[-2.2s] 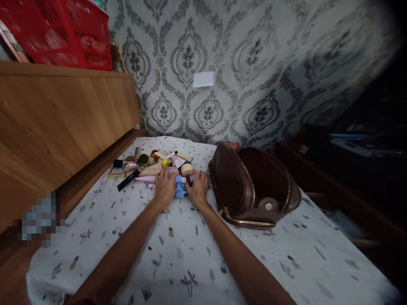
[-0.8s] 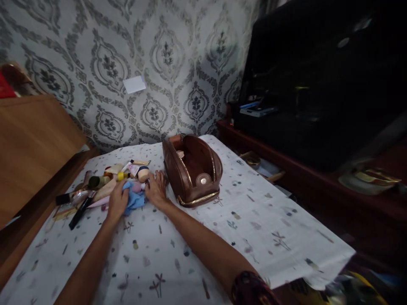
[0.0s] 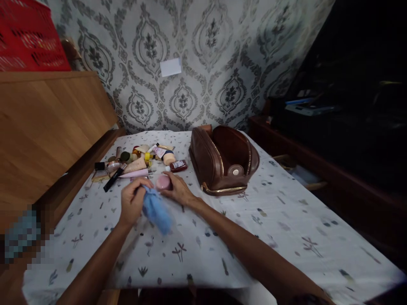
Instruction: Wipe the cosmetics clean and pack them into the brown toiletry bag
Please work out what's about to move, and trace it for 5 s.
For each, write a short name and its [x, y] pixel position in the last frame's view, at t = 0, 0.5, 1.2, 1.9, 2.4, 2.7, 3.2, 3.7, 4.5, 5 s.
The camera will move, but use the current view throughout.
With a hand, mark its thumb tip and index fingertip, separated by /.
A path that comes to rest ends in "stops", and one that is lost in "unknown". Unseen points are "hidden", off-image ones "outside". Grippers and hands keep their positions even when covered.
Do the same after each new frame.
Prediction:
blue cleaning cloth: [156, 210] [170, 185] [162, 181] [166, 189] [164, 192] [160, 189] [159, 187] [163, 190] [153, 190] [155, 190]
round pink jar: [163, 182] [166, 184] [170, 187] hidden hidden hidden [169, 192] [169, 189] [168, 184] [168, 189]
left hand: [143, 186]/[149, 190] [171, 187]/[173, 175] [160, 179]/[161, 180] [170, 190]/[169, 180] [164, 186]/[163, 183] [157, 183]/[158, 180] [156, 180]/[157, 177] [162, 186]/[162, 180] [156, 177]/[158, 178] [157, 178]/[159, 181]
right hand: [160, 191]/[163, 172] [168, 193]/[167, 171] [163, 193]/[165, 174] [169, 195]/[167, 168] [161, 197]/[165, 171] [159, 197]/[164, 173] [158, 198]/[160, 176] [159, 197]/[163, 173] [160, 194]/[166, 172] [158, 199]/[161, 179]

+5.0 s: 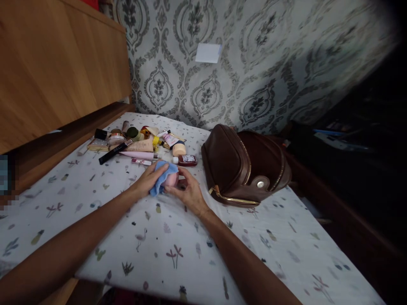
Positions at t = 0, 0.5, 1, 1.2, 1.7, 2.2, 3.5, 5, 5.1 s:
blue cleaning cloth: [162, 176] [160, 176] [168, 174] [170, 174] [161, 179] [160, 175] [160, 172] [203, 155] [229, 157]
round pink jar: [171, 180] [171, 177] [178, 180] [181, 181] [177, 178] [174, 177] [176, 175] [255, 160] [290, 160]
left hand: [170, 163]/[168, 168] [169, 161]/[169, 169] [177, 182]/[172, 169] [177, 186]/[171, 169] [162, 181]/[166, 177] [170, 169]/[168, 177] [169, 169]/[171, 172] [212, 147]/[213, 135] [231, 153]/[243, 141]
right hand: [164, 187]/[171, 166] [168, 182]/[174, 165] [179, 172]/[174, 170] [184, 169]/[175, 177] [182, 170]/[174, 179] [171, 181]/[174, 166] [171, 181]/[178, 163] [242, 167]/[261, 143] [279, 165]/[297, 144]

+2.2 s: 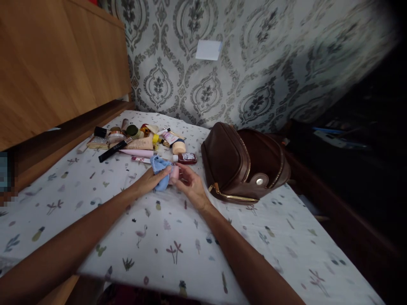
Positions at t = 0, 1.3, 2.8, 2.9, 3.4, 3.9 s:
blue cleaning cloth: [160, 172] [160, 170] [203, 152] [229, 155] [230, 171] [233, 171]
round pink jar: [174, 175] [176, 173] [255, 157] [290, 156] [274, 138] [224, 148]
left hand: [170, 167]/[168, 174] [169, 166]/[171, 170] [212, 144]/[213, 133] [231, 150]/[243, 138] [219, 166]/[243, 156] [221, 166]/[247, 157]
right hand: [171, 179]/[174, 164] [171, 179]/[178, 161] [242, 164]/[261, 139] [278, 162]/[296, 141] [268, 145]/[275, 133] [222, 153]/[223, 145]

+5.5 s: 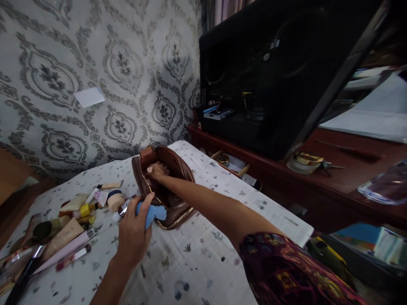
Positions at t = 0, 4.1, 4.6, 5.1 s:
right hand: [145, 176]/[155, 166] [149, 183]/[158, 173] [151, 186]/[153, 177] [148, 187]/[153, 175]

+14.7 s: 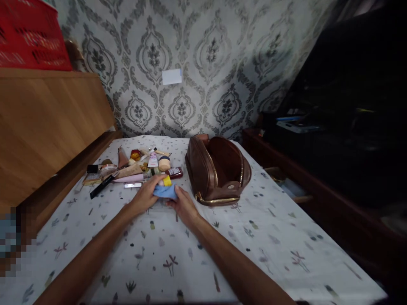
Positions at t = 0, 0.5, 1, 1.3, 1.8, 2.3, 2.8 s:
blue cleaning cloth: [165, 191] [166, 205] [154, 194] [159, 198] [164, 210] [154, 194] [165, 208]
small jar with yellow lid: [167, 181] [166, 191] [163, 198] [166, 192] [168, 194] [174, 192] [170, 198]
left hand: [157, 190]/[166, 175] [163, 200]/[167, 190] [157, 192]/[161, 182] [160, 202]/[166, 181] [164, 204]/[167, 193] [155, 190]/[159, 186] [171, 206]/[166, 197]
right hand: [174, 185]/[169, 188] [166, 194]/[165, 192] [166, 200]/[164, 192] [169, 194]/[169, 187] [164, 201]/[169, 188] [166, 198]/[176, 190] [167, 206]/[167, 195]

